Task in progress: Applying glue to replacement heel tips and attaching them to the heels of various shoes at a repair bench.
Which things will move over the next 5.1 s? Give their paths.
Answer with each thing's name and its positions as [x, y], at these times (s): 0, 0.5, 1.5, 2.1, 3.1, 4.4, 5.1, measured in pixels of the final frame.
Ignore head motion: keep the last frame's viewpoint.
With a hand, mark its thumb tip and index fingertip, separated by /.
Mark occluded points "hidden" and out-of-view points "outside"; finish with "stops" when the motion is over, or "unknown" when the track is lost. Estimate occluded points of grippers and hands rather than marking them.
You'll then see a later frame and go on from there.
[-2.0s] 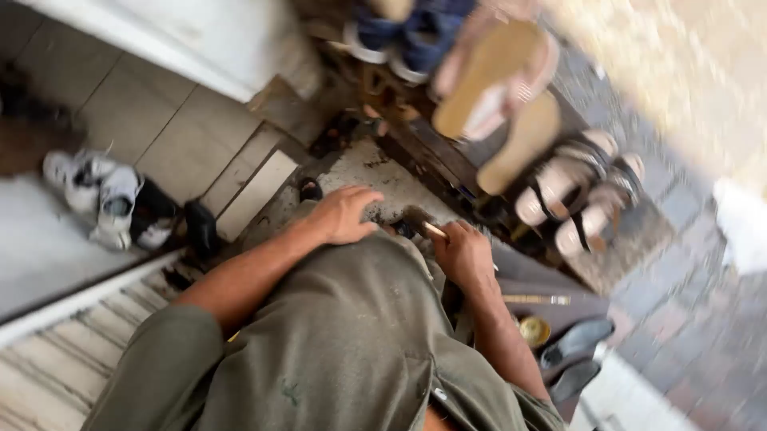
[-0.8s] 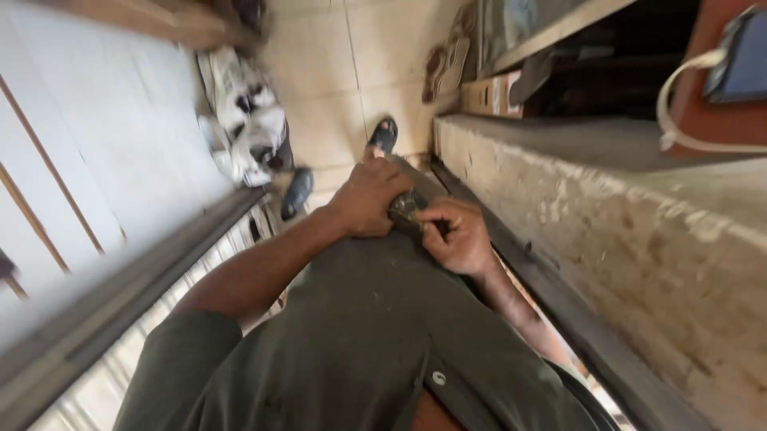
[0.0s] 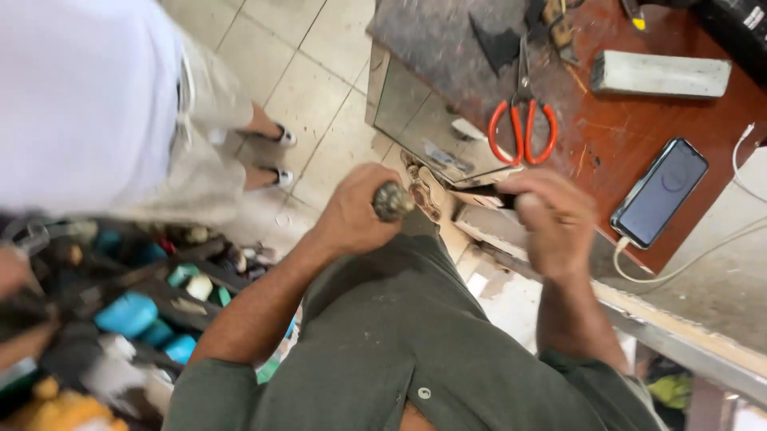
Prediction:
glue-crusted squeeze bottle: [389, 201] outside outside outside outside stops
wooden-handled glue brush: [503, 192] [535, 51] outside outside outside outside outside
left hand: [390, 221]/[398, 193] outside outside outside outside outside outside
right hand: [521, 197]/[500, 191] outside outside outside outside outside outside

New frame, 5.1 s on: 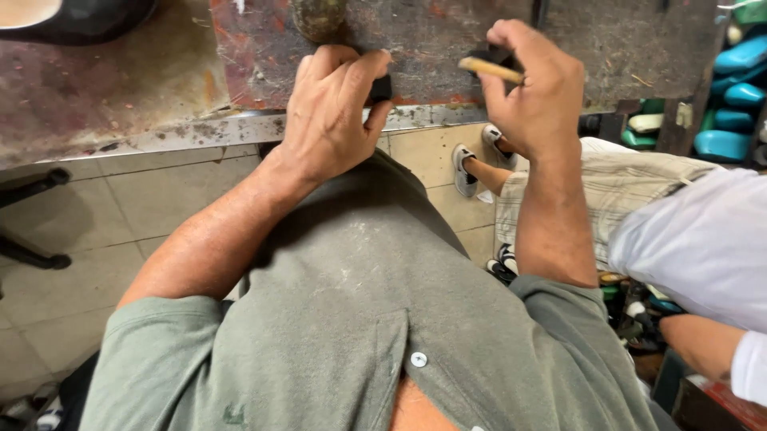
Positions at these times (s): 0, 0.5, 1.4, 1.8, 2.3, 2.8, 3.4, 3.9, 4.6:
glue-crusted squeeze bottle: [319, 17] [319, 17] [319, 17] [406, 19] [448, 74] [424, 69] [426, 69] [427, 69] [438, 68]
wooden-handled glue brush: [497, 71] outside [457, 15] stops
black rubber heel tip: [379, 89] [370, 90] [364, 87] [364, 87] [361, 82] stops
black rubber heel tip: [500, 54] [505, 44] [396, 69] stops
left hand: [384, 102]/[382, 62] [373, 101]/[362, 64] [346, 55]/outside [384, 79]/outside [364, 98]/[354, 24] stops
right hand: [483, 62]/[491, 34] [507, 40]/[513, 37] [434, 39]/outside [376, 55]/outside [454, 80]/[427, 52] [443, 77]/[403, 52] [448, 81]/[405, 54] [446, 75]/[406, 54] [437, 79]/[429, 44]

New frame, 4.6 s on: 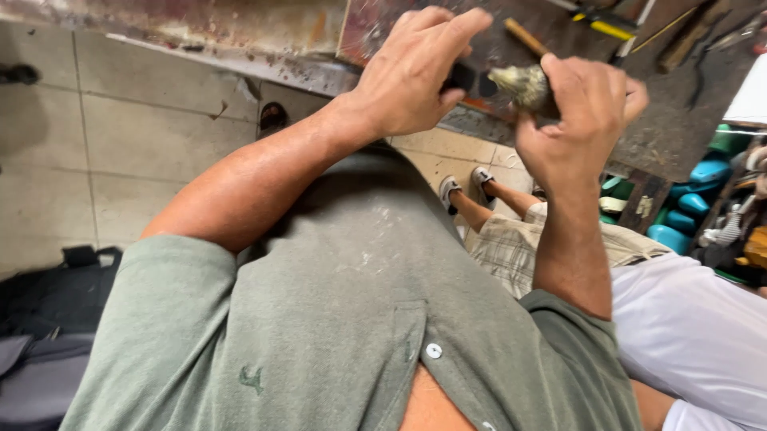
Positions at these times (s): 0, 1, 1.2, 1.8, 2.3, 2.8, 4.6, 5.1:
glue-crusted squeeze bottle: [531, 89] [573, 110] [596, 100] [614, 99] [533, 88] [514, 80] [648, 79] hidden
left hand: [452, 95]/[481, 26] [561, 45]/[565, 64] [504, 54]/[513, 63] [457, 63]/[463, 70] [446, 100]/[485, 42] [438, 92]/[473, 14] [446, 82]/[473, 21] unknown
right hand: [531, 96]/[541, 63] [550, 127]/[595, 79] [577, 106]/[631, 68] [594, 104]/[651, 71] [560, 94]/[536, 68] [539, 76]/[508, 61] [619, 98]/[668, 49] [592, 52]/[624, 40]

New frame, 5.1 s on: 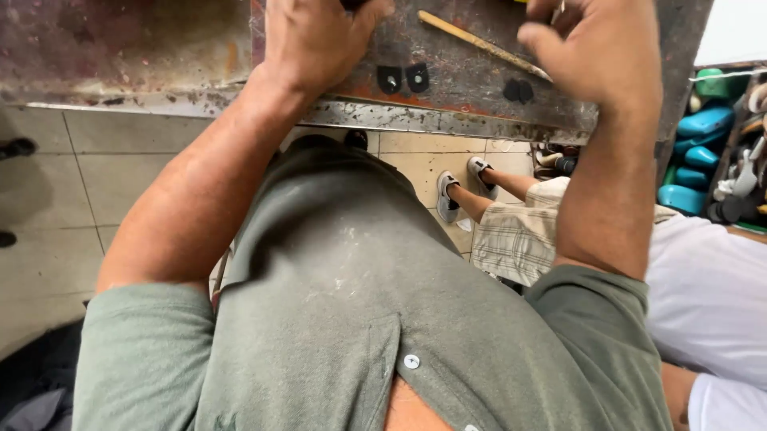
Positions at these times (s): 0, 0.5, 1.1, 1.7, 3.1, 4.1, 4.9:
wooden-handled glue brush: [491, 49] [623, 20] [530, 65] [526, 49] [531, 45] [531, 76] [527, 68]
right hand: [524, 26]/[554, 9] [617, 15]/[619, 18] [429, 78]/[459, 70] [425, 61]/[456, 57] [428, 52]/[456, 54] [434, 73]/[461, 76] [434, 67]/[463, 70]

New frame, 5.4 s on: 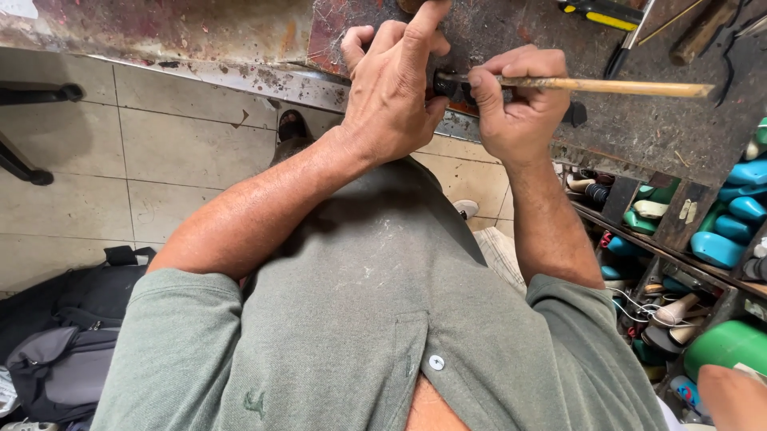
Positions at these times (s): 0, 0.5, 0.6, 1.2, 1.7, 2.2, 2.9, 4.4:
wooden-handled glue brush: [575, 84] [624, 81] [628, 93] [639, 187] [629, 190] [603, 140] [599, 120] [619, 107]
black rubber heel tip: [443, 83] [451, 93] [453, 95] [464, 111] [446, 140] [435, 115] [435, 90] hidden
left hand: [439, 105]/[440, 4] [439, 83]/[483, 4] [438, 86]/[489, 18] [447, 113]/[457, 41] [448, 120]/[451, 64] [434, 109]/[412, 66] [418, 81]/[444, 81] [434, 133]/[451, 100]
right hand: [477, 71]/[507, 76] [501, 78]/[530, 81] [531, 78]/[560, 81] [539, 140]/[588, 143] [520, 154]/[561, 159] [514, 101]/[536, 109] [506, 87]/[525, 99] [518, 93]/[535, 104]

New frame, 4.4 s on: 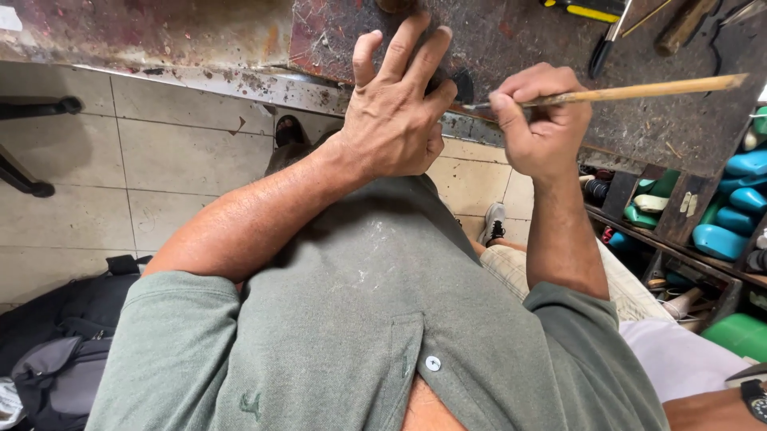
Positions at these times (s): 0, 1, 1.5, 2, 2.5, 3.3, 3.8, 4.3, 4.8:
wooden-handled glue brush: [605, 95] [587, 91] [599, 81] [616, 78] [589, 82] [588, 66] [591, 92] [594, 155] [582, 207]
black rubber heel tip: hidden hidden hidden hidden [424, 81] [417, 85] [431, 98] [434, 111] [425, 113]
left hand: [421, 128]/[437, 94] [423, 105]/[437, 96] [429, 103]/[440, 100] [420, 115]/[437, 101] [422, 103]/[433, 98] [412, 97]/[417, 43] [426, 115]/[405, 41] [440, 132]/[392, 37] [409, 125]/[419, 98]
right hand: [504, 85]/[521, 95] [490, 71]/[512, 78] [493, 84]/[515, 86] [510, 65]/[537, 69] [483, 71]/[508, 74] [485, 74]/[510, 74] [526, 97]/[555, 83] [496, 129]/[535, 130] [479, 148]/[517, 157]

